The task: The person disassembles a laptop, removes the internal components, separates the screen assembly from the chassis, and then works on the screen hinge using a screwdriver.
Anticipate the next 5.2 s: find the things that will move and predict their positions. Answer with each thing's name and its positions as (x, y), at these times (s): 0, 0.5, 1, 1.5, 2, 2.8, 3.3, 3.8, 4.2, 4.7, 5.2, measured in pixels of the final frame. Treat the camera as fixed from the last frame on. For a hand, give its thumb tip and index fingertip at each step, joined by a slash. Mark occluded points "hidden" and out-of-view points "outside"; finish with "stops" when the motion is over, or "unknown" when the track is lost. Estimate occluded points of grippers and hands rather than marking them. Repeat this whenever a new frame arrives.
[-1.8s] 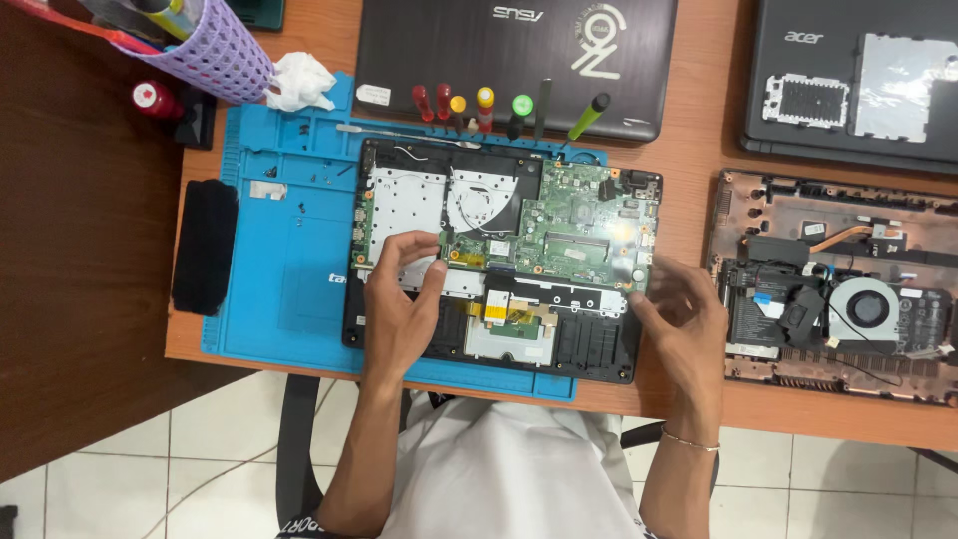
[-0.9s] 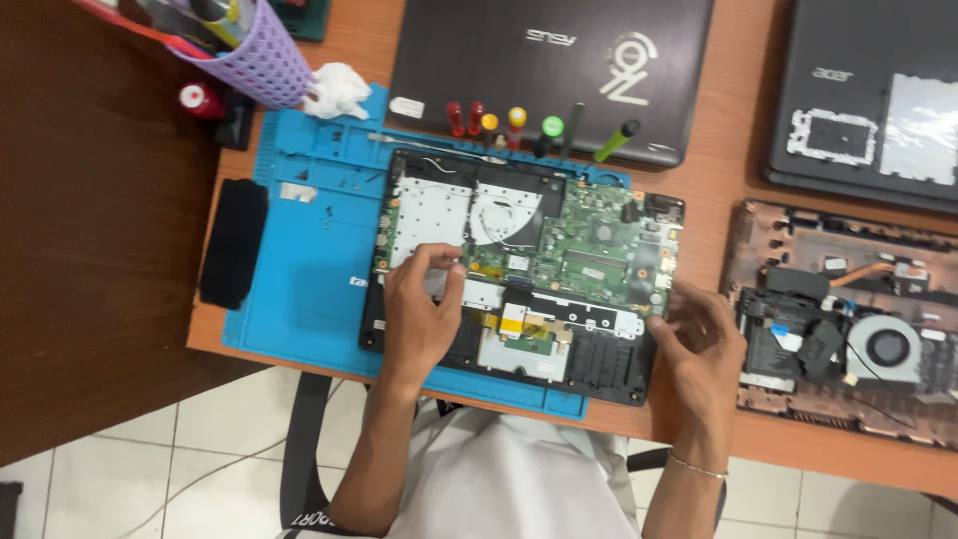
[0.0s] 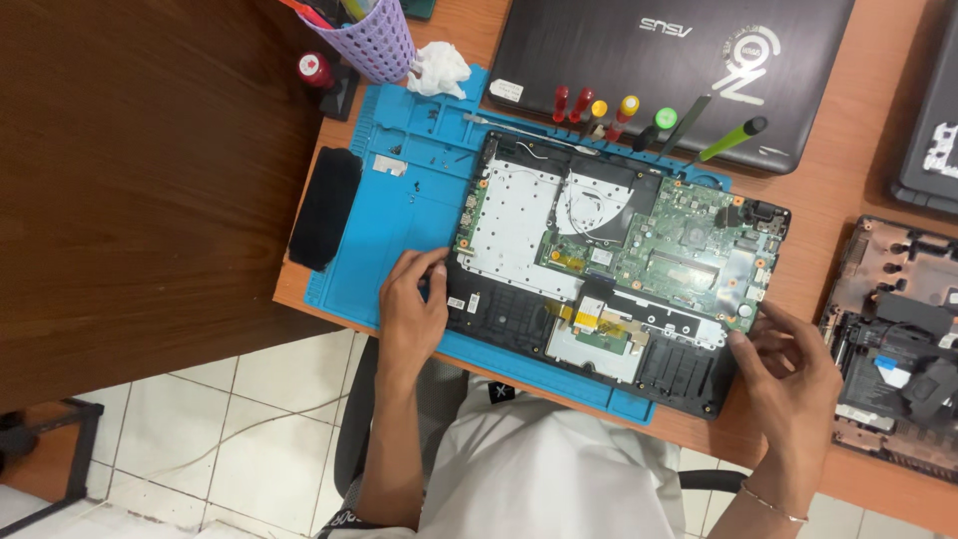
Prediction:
laptop chassis with green motherboard: (611, 271) (623, 262) (622, 257) (622, 258) (617, 260) (619, 259) (626, 265) (659, 249) (666, 244) (636, 263) (674, 242)
black Acer screen assembly: hidden hidden hidden hidden hidden hidden hidden (660, 366) (672, 366) (678, 362) (683, 358)
left hand: (440, 264)/(446, 249) (552, 362)/(560, 304) (562, 356)/(562, 320) (547, 309)/(542, 291) (571, 364)/(577, 328) (577, 359)/(587, 332) (583, 361)/(594, 334) (619, 307)/(627, 289) (634, 315)/(636, 282) (589, 355)/(596, 327) (634, 290)/(638, 267)
right hand: (734, 336)/(762, 306) (621, 383)/(630, 346) (612, 381)/(620, 359) (609, 381)/(615, 359) (610, 381)/(618, 363) (770, 406)/(780, 380) (722, 414)/(751, 362) (711, 389)/(752, 362) (713, 392)/(745, 369) (745, 416)/(754, 360) (723, 387)/(744, 372)

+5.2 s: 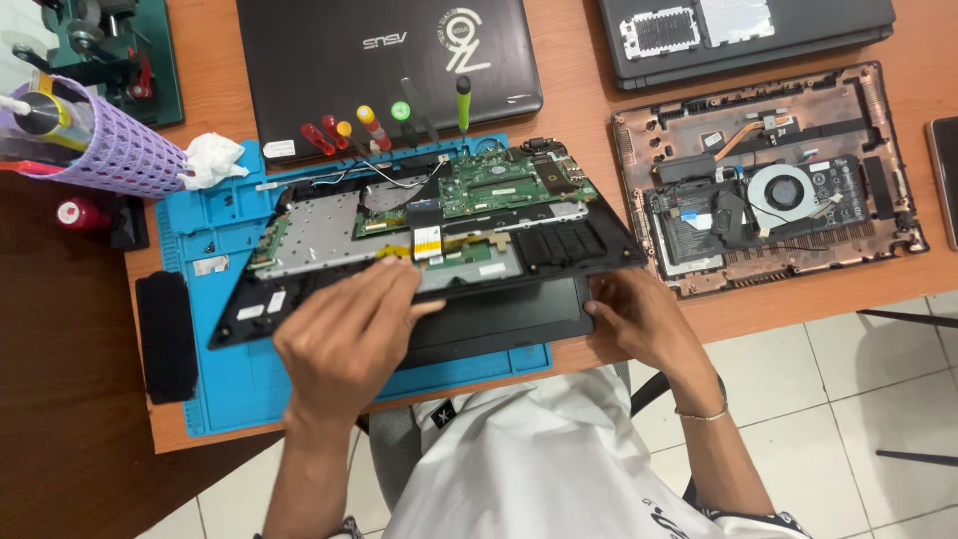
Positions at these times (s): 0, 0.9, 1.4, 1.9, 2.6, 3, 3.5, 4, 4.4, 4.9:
laptop chassis with green motherboard: (430, 232) (421, 241) (439, 262) (446, 269) (452, 282) (487, 283) (606, 258) (713, 236) (770, 200) (768, 190)
black Acer screen assembly: (486, 322) (494, 335) hidden hidden (479, 221) stops
left hand: (427, 288)/(412, 270) (428, 315)/(416, 290) (445, 374)/(415, 338) (291, 312)/(291, 311) (308, 321)/(309, 332) (346, 309)/(351, 332) (459, 286)/(454, 306) (564, 256)/(555, 276) (640, 227)/(624, 250) (650, 208)/(629, 231)
right hand: (586, 310)/(595, 288) (610, 278)/(601, 261) (588, 278)/(579, 257) (593, 290)/(582, 265) (600, 303)/(590, 285) (641, 303)/(632, 279) (780, 295)/(778, 269) (897, 279)/(897, 258) (944, 233)/(942, 219) (924, 215)/(926, 204)

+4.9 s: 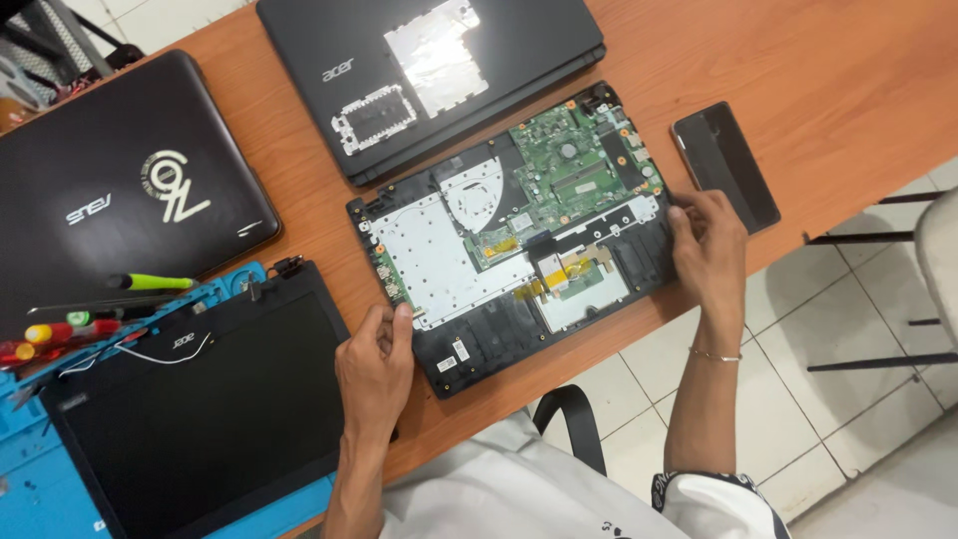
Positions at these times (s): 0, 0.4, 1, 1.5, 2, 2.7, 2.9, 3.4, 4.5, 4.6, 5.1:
laptop chassis with green motherboard: (521, 240) (527, 226) (525, 232) (523, 232) (525, 229) (521, 230) (520, 229) (523, 231) (524, 234) (521, 232) (442, 265)
left hand: (405, 307)/(403, 327) (403, 299)/(404, 307) (408, 304)/(390, 284) (414, 306)/(405, 283) (413, 304)/(411, 290) (414, 306)/(410, 289) (415, 303)/(409, 287) (421, 304)/(413, 280) (420, 309)/(406, 280) (415, 312)/(395, 276) (346, 330)/(354, 349)
right hand: (674, 208)/(676, 195) (681, 199)/(680, 186) (669, 191)/(665, 172) (662, 187)/(657, 165) (667, 183)/(658, 163) (667, 184)/(655, 160) (669, 183)/(657, 161) (670, 184)/(658, 158) (673, 181)/(664, 157) (670, 183)/(668, 155) (535, 237)/(531, 227)

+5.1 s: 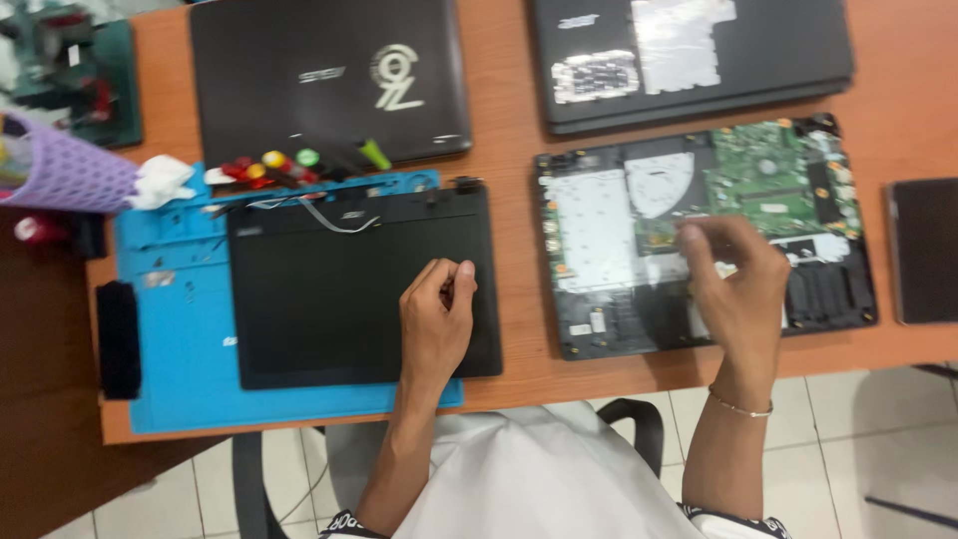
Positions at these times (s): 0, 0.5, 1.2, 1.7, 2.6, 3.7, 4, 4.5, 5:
black Acer screen assembly: (364, 286) (364, 286) (297, 314) (302, 310) (311, 307) (297, 332) (285, 351) (299, 386) (263, 397)
left hand: (470, 263)/(468, 284) (314, 285)/(323, 281) (335, 266)/(333, 242) (386, 237)/(375, 205) (211, 280)/(192, 270) (176, 307)/(192, 304) (107, 335)/(69, 292) (302, 274)/(312, 274) (222, 319)/(237, 321)
right hand: (689, 230)/(687, 220) (513, 260)/(522, 228) (432, 195)/(433, 176) (436, 197)/(434, 182) (434, 218)/(453, 193) (435, 245)/(426, 237) (436, 251)/(425, 243) (459, 268)/(449, 260) (429, 284)/(421, 268)

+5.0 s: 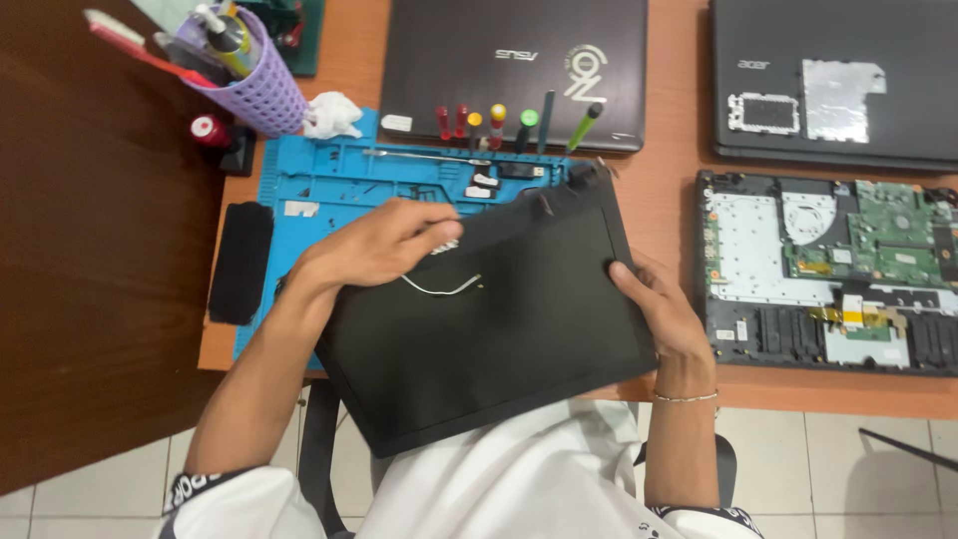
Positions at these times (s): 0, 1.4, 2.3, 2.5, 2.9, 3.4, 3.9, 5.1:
black Acer screen assembly: (484, 314) (424, 242) (512, 267) (514, 257) stops
left hand: (455, 231)/(448, 239) (297, 329)/(317, 284) (370, 278)/(378, 282) (376, 272)/(377, 276) (388, 263)/(370, 286) (388, 256)/(371, 273) (389, 248)/(374, 264) (479, 352)/(471, 315)
right hand: (618, 268)/(596, 254) (585, 251)/(574, 238) (633, 241)/(641, 213) (629, 229)/(645, 199) (622, 225)/(647, 196) (621, 228)/(648, 199) (624, 229)/(651, 200) (533, 367)/(542, 358)

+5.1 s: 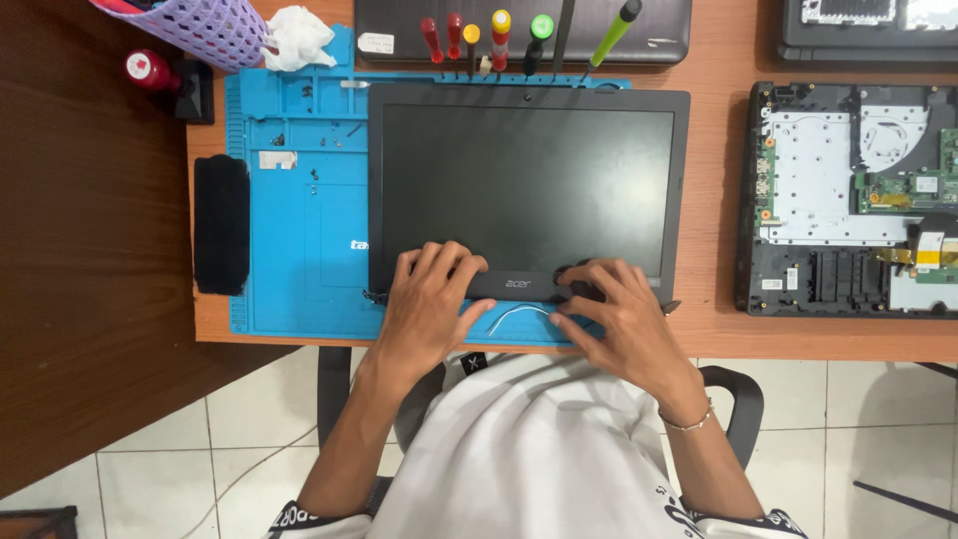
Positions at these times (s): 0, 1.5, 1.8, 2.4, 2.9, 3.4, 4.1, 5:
left hand: (493, 308)/(483, 269) (498, 305)/(502, 255) (495, 302)/(501, 242) (497, 305)/(503, 246) (489, 304)/(499, 256) (492, 313)/(497, 269) (542, 307)/(532, 277) (520, 316)/(497, 271)
right hand: (554, 323)/(564, 313) (559, 316)/(554, 232) (557, 315)/(555, 221) (561, 320)/(558, 231) (573, 318)/(573, 253) (574, 322)/(570, 268) (561, 323)/(571, 277) (553, 319)/(569, 280)

